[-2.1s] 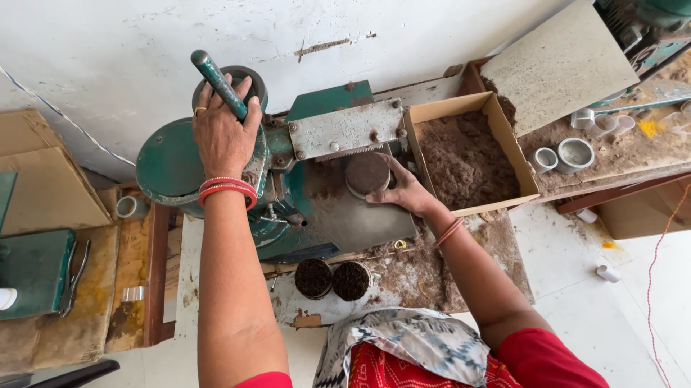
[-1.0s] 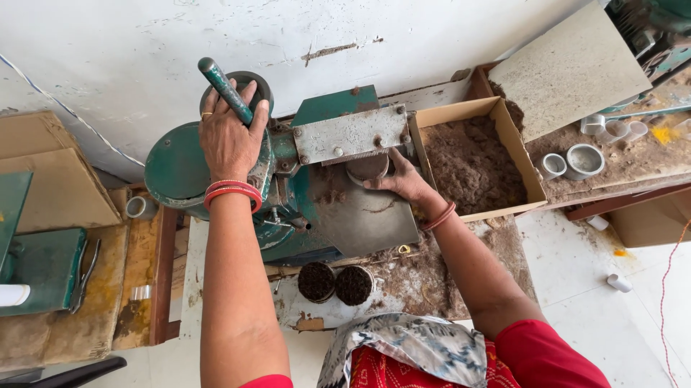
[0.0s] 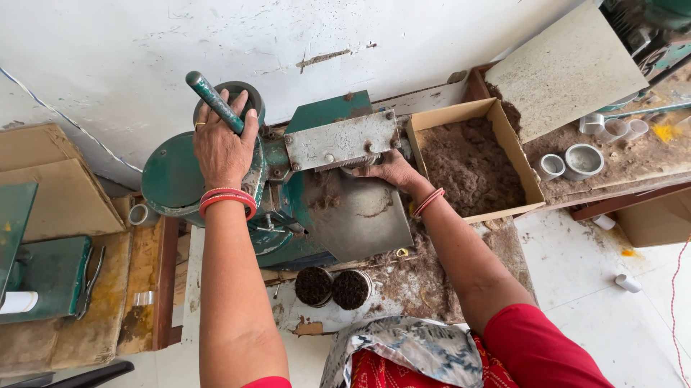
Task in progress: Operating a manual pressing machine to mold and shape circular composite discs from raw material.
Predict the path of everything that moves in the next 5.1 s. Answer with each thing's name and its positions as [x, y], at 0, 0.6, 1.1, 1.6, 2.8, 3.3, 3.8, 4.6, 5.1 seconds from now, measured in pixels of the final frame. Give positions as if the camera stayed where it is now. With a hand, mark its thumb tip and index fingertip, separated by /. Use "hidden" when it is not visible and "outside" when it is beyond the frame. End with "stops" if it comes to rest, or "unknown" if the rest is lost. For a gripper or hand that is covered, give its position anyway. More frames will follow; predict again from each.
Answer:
round metal mold filled with brown material: [358, 168] [369, 175] [367, 169] [372, 187] [366, 167] [371, 174] [373, 169] [371, 179] [370, 172]
left hand: [253, 112]/[246, 93] [258, 105]/[251, 89] [261, 108]/[253, 91] [257, 106]/[249, 91] [257, 105]/[250, 88] [259, 103]/[251, 87] stops
right hand: [357, 175]/[360, 148] [368, 196]/[377, 153] [362, 172]/[367, 150] [381, 211]/[379, 164] [366, 180]/[380, 148] [368, 197]/[380, 154] [368, 186]/[386, 146] [369, 205]/[379, 160] [368, 193]/[382, 153]

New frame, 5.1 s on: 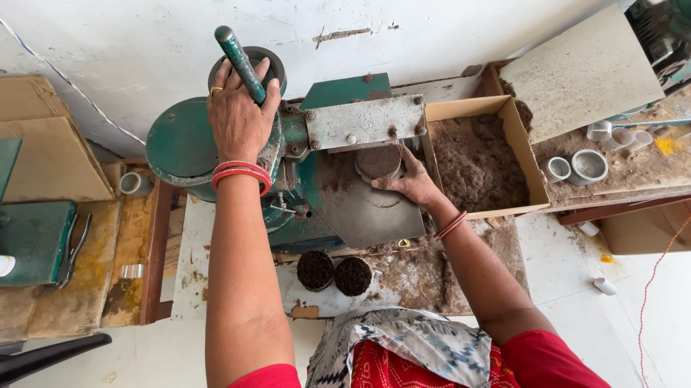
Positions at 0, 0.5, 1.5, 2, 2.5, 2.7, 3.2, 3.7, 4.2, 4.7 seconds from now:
right hand: [375, 184]/[391, 144] [373, 174]/[395, 136] [375, 188]/[389, 144] [373, 171]/[387, 135] [373, 172]/[388, 138] [385, 200]/[388, 151] [376, 182]/[391, 144] [369, 156]/[375, 133] [388, 200]/[387, 150] [374, 179]/[384, 140]

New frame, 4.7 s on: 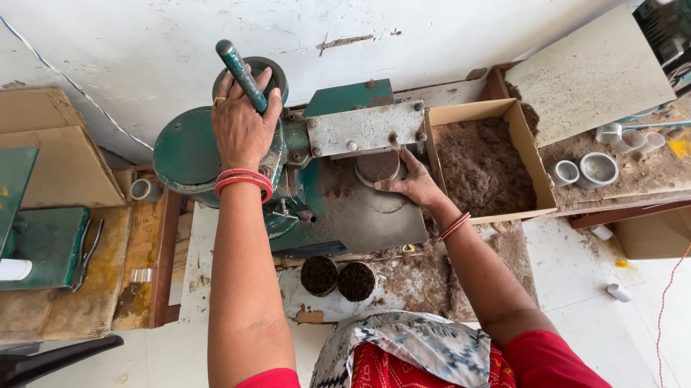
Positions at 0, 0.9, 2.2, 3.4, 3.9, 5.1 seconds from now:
right hand: [377, 186]/[388, 147] [387, 201]/[391, 156] [381, 186]/[393, 146] [376, 162]/[381, 135] [380, 199]/[393, 149] [395, 204]/[399, 154]

